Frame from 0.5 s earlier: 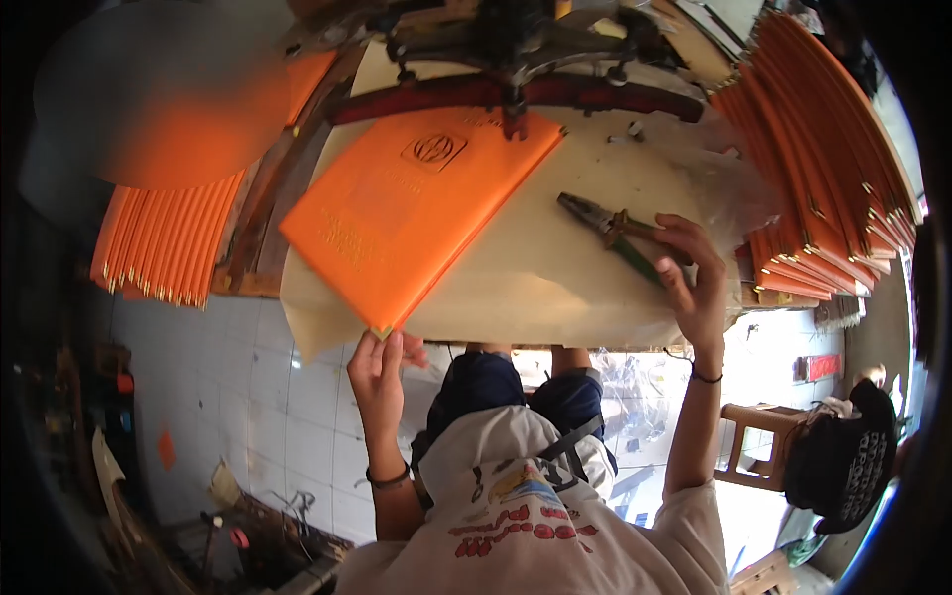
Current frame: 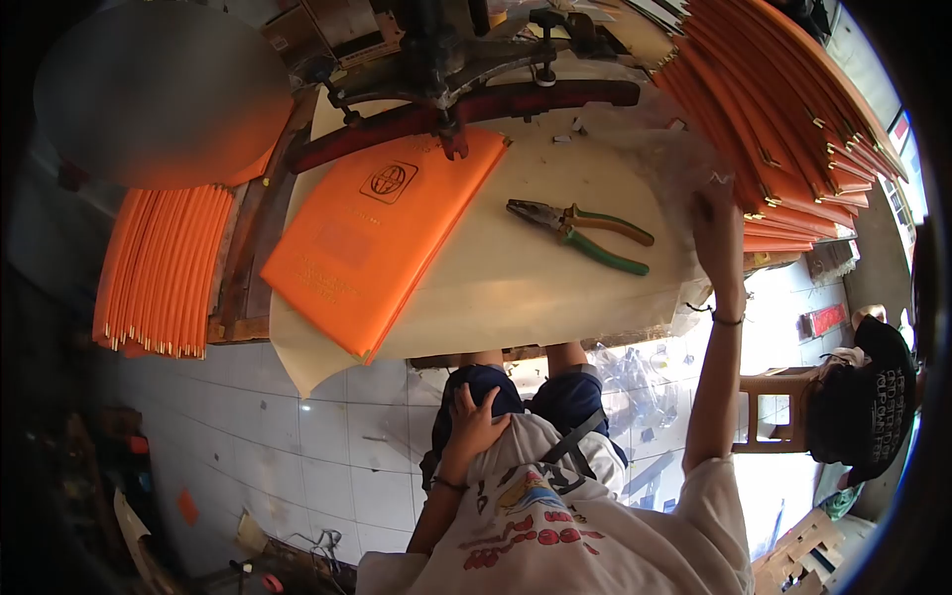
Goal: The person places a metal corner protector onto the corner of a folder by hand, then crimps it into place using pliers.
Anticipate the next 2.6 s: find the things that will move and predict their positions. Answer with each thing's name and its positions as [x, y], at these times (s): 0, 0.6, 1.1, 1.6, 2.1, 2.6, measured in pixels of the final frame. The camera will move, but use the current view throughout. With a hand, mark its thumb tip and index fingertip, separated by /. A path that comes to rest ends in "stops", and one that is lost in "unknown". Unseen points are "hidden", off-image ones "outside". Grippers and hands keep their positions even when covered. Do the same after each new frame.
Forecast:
orange folder with gold emblem: [378, 235] [378, 235] [378, 235] [378, 235] [378, 235] [358, 265]
left hand: [508, 417]/[495, 386] [504, 414]/[494, 387] [505, 430]/[513, 413] [524, 506]/[509, 553] [308, 316]/[300, 295] [288, 307]/[298, 276]
right hand: [700, 203]/[696, 191] [699, 212]/[698, 207] [702, 225]/[701, 205] [562, 270]/[558, 243] [505, 244]/[492, 229] [506, 243]/[492, 235]

